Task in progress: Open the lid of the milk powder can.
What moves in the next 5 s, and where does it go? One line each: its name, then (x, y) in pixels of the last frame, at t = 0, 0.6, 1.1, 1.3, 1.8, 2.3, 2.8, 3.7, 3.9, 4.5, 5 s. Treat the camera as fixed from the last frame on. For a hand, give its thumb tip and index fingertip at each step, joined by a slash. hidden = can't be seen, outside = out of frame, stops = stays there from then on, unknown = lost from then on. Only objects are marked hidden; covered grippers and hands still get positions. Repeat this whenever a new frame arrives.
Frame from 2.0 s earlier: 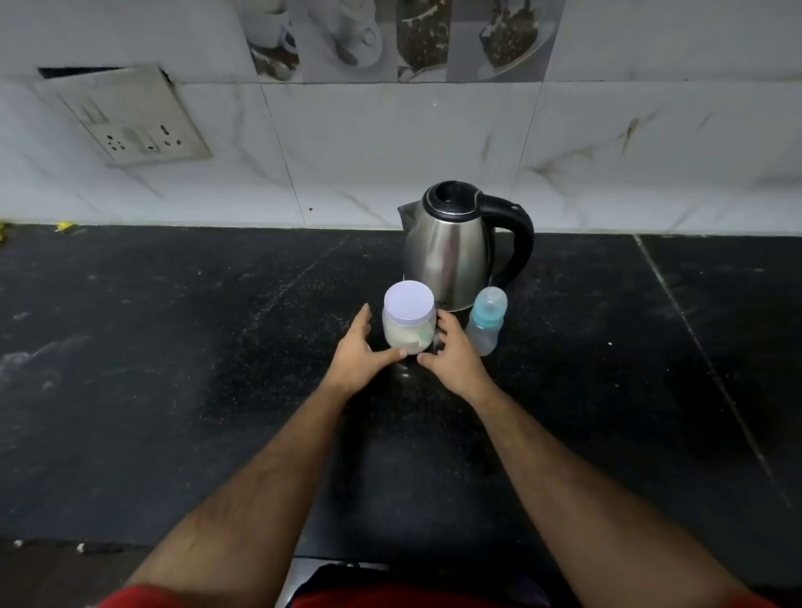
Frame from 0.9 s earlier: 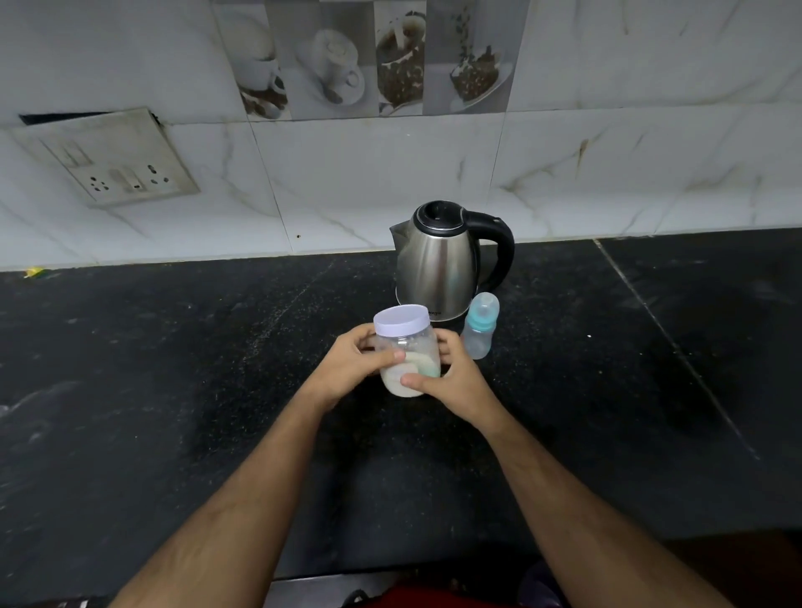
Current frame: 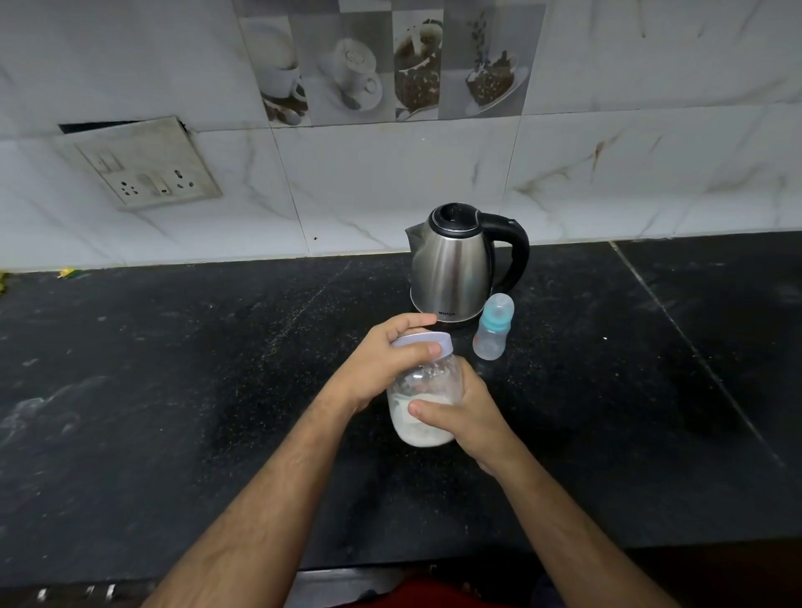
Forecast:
clear milk powder jar: (424, 401) (411, 385) (411, 387) (403, 389) (407, 382) (419, 378) (425, 372) (420, 354) (417, 353) (417, 356) (364, 350)
lavender jar lid: (424, 342) (405, 328) (405, 339) (394, 340) (400, 334) (408, 334) (396, 328) (321, 350) (320, 351) (312, 362) (310, 360)
left hand: (441, 351)/(440, 320) (433, 338)/(397, 287) (406, 363)/(384, 305) (417, 368)/(392, 297) (412, 365)/(384, 301) (430, 360)/(396, 304) (411, 336)/(395, 320) (306, 337)/(317, 353) (313, 348)/(312, 361) (308, 367)/(287, 368) (339, 371)/(337, 356)
right hand: (410, 412)/(421, 363) (389, 401)/(415, 345) (392, 405)/(416, 350) (386, 408)/(408, 350) (390, 400)/(412, 346) (400, 395)/(423, 344) (406, 397)/(430, 344) (401, 379)/(427, 332) (400, 378)/(424, 332) (399, 384)/(424, 336) (350, 380)/(374, 339)

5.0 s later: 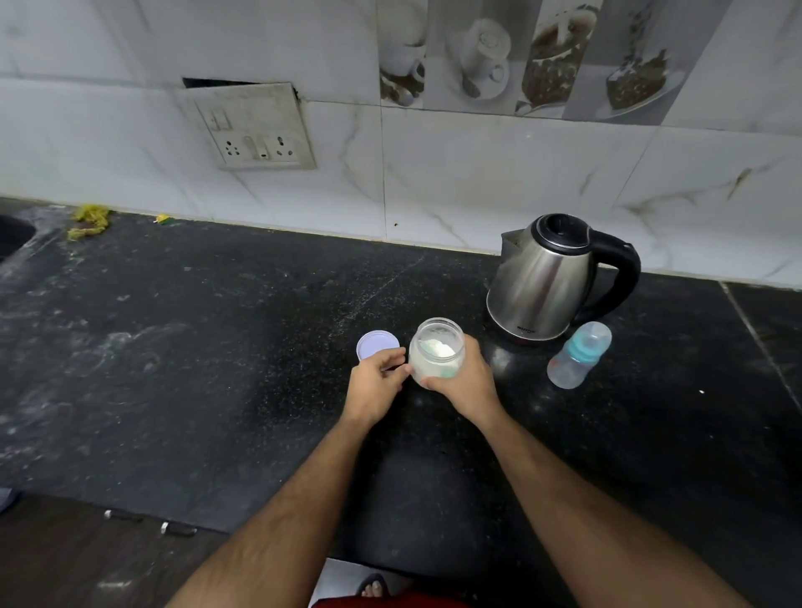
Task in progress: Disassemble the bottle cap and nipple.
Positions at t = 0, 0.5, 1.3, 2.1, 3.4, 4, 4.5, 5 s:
clear baby bottle: (570, 369) (570, 369) (570, 369) (576, 414) (614, 439) (663, 438) (656, 441) (620, 435)
clear bottle cap: (591, 338) (591, 338) (591, 338) (598, 363) (629, 352) (612, 383) (627, 388) (627, 388)
nipple with turquoise ring: (583, 351) (583, 351) (583, 351) (586, 381) (627, 396) (679, 400) (668, 399) (617, 373)
left hand: (408, 369)/(408, 353) (395, 371)/(400, 368) (575, 361)/(558, 329) (593, 385)/(590, 355) (605, 362)/(598, 339) (596, 399)/(587, 366) (596, 385)/(574, 355) (681, 386)/(656, 369)
right hand: (420, 381)/(449, 343) (423, 390)/(462, 337) (575, 386)/(607, 351) (569, 410)/(571, 381) (604, 427)/(625, 411) (652, 428)/(678, 410) (643, 430)/(667, 410) (614, 415)/(596, 388)

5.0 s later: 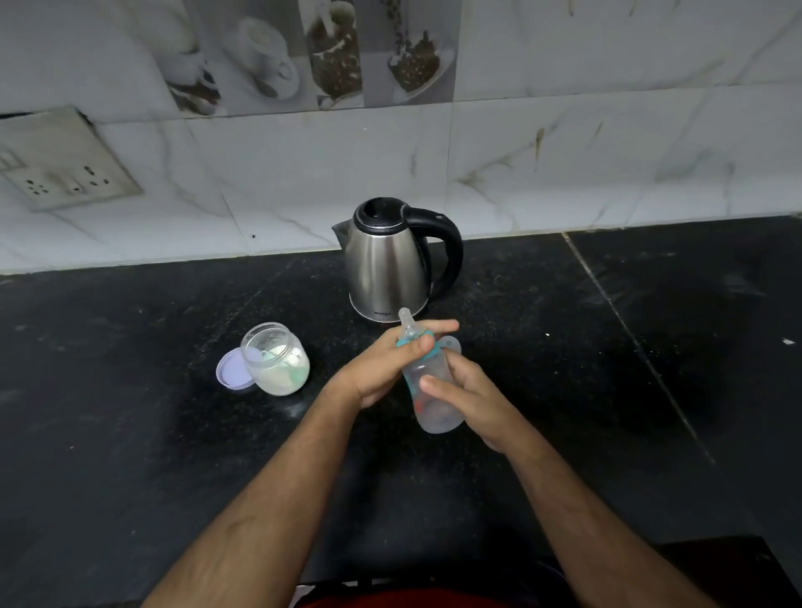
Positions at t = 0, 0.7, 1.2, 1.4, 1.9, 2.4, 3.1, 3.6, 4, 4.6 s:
clear baby bottle: (434, 394) (419, 375) (423, 391) (422, 374) (428, 377) (413, 384) (424, 383) (451, 386) (454, 388) (418, 397)
nipple with turquoise ring: (415, 337) (399, 338) (413, 337) (406, 335) (411, 336) (393, 341) (390, 332) (391, 351) stops
left hand: (447, 336)/(457, 325) (431, 341)/(439, 343) (407, 336)/(423, 326) (423, 342)/(419, 325) (397, 343)/(408, 329) (409, 347)/(410, 320) (403, 346)/(392, 324) (402, 366)/(388, 342) (402, 365)/(389, 341) (379, 394)/(380, 384)
right hand: (417, 377)/(409, 355) (398, 388)/(419, 363) (400, 387)/(397, 374) (403, 383)/(424, 369) (403, 383)/(423, 366) (389, 395)/(408, 378) (402, 397)/(419, 371) (429, 401)/(450, 374) (435, 407)/(451, 378) (401, 419)/(415, 386)

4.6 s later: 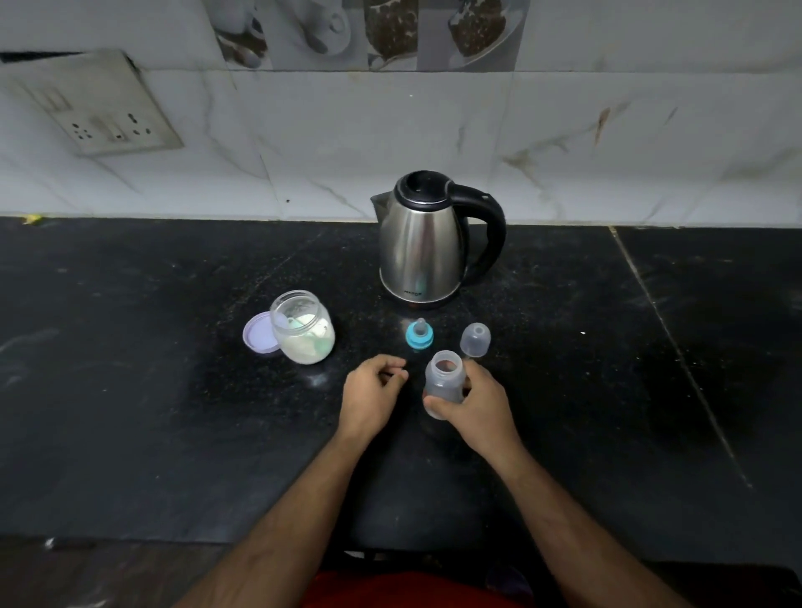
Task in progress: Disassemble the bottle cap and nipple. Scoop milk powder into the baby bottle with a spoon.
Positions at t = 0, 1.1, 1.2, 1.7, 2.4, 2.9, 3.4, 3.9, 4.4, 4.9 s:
clear milk powder jar: (303, 328) (303, 328) (303, 328) (301, 321) (302, 344) (302, 346) (305, 342) (311, 341) stops
clear baby bottle: (444, 382) (369, 369) stops
left hand: (404, 375)/(406, 365) (339, 392)/(343, 370) (320, 382)/(321, 372) (325, 346)/(280, 306) (304, 380)/(314, 316) (304, 379)/(320, 320) (305, 379)/(314, 316) (307, 376)/(316, 315) stops
right hand: (425, 403)/(442, 371) (367, 399)/(392, 343) (382, 388)/(397, 342) (345, 333)/(335, 330) (315, 350)/(312, 342) (311, 343)/(322, 335) (320, 338)/(321, 330) (323, 320)/(323, 325) (326, 328)/(326, 328) (325, 331)/(324, 341)

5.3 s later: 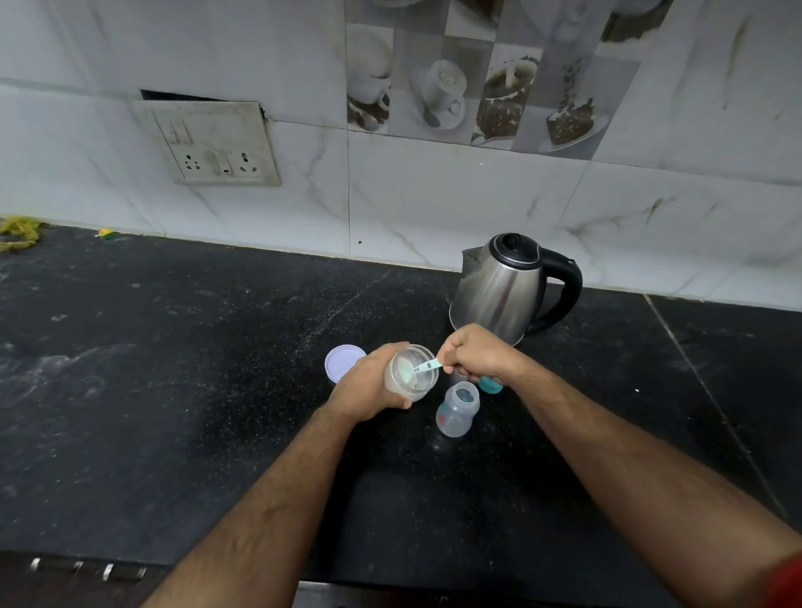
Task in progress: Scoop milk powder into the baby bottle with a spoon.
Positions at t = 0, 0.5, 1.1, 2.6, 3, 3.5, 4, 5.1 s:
clear milk powder jar: (410, 374) (410, 374) (400, 373) (392, 372) stops
small pale green scoop: (422, 369) (426, 369) (424, 361) (488, 388) (484, 392) (483, 395) (483, 398) (396, 364)
left hand: (407, 410)/(407, 348) (409, 408)/(408, 348) (406, 403)/(402, 349) (466, 426)/(450, 382) (470, 425)/(458, 387) (469, 425)/(459, 388) (468, 428)/(458, 389) (394, 398)/(359, 361)
right hand: (448, 364)/(443, 370) (458, 367)/(450, 369) (456, 360)/(450, 366) (520, 396)/(514, 394) (514, 405)/(506, 398) (509, 412)/(505, 399) (511, 409)/(504, 402) (415, 351)/(401, 354)

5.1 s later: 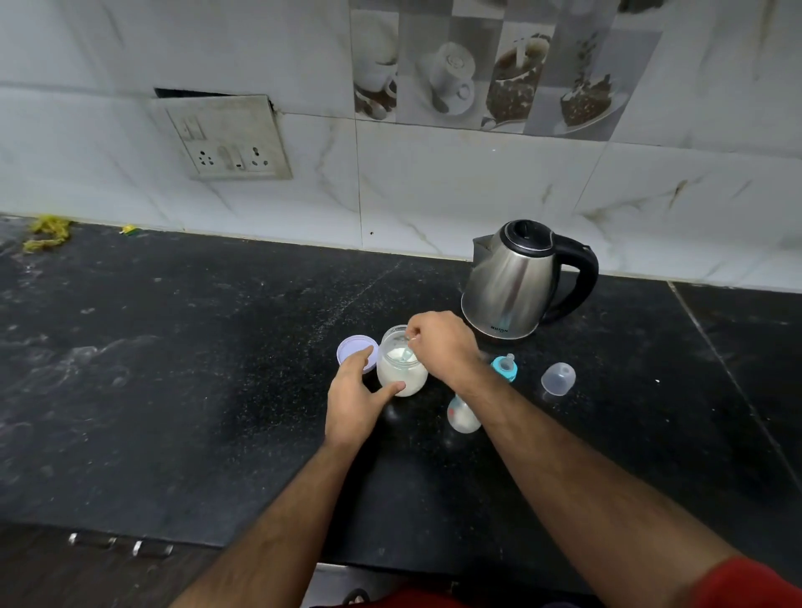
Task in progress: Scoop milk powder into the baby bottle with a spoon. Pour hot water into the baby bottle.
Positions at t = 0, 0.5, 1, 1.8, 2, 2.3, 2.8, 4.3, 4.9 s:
clear baby bottle: (462, 415) (462, 415) (462, 415) (462, 415) (471, 398) (477, 385) (483, 375) (482, 377) (477, 391)
steel electric kettle: (514, 282) (514, 282) (514, 282) (514, 282) (514, 282) (514, 282) (514, 282) (590, 276) (600, 397)
left hand: (403, 387)/(368, 351) (408, 384)/(389, 343) (398, 379)/(380, 342) (480, 438)/(444, 383) (487, 424)/(468, 386) (494, 405)/(476, 376) (499, 392)/(481, 368) (495, 398)/(481, 366) (487, 414)/(477, 379)
right hand: (423, 340)/(410, 344) (415, 338)/(403, 339) (432, 354)/(417, 352) (527, 371)/(516, 362) (549, 378)/(539, 370) (576, 359)/(565, 353) (579, 290)/(610, 267) (667, 264)/(685, 269) (673, 378)/(691, 379)

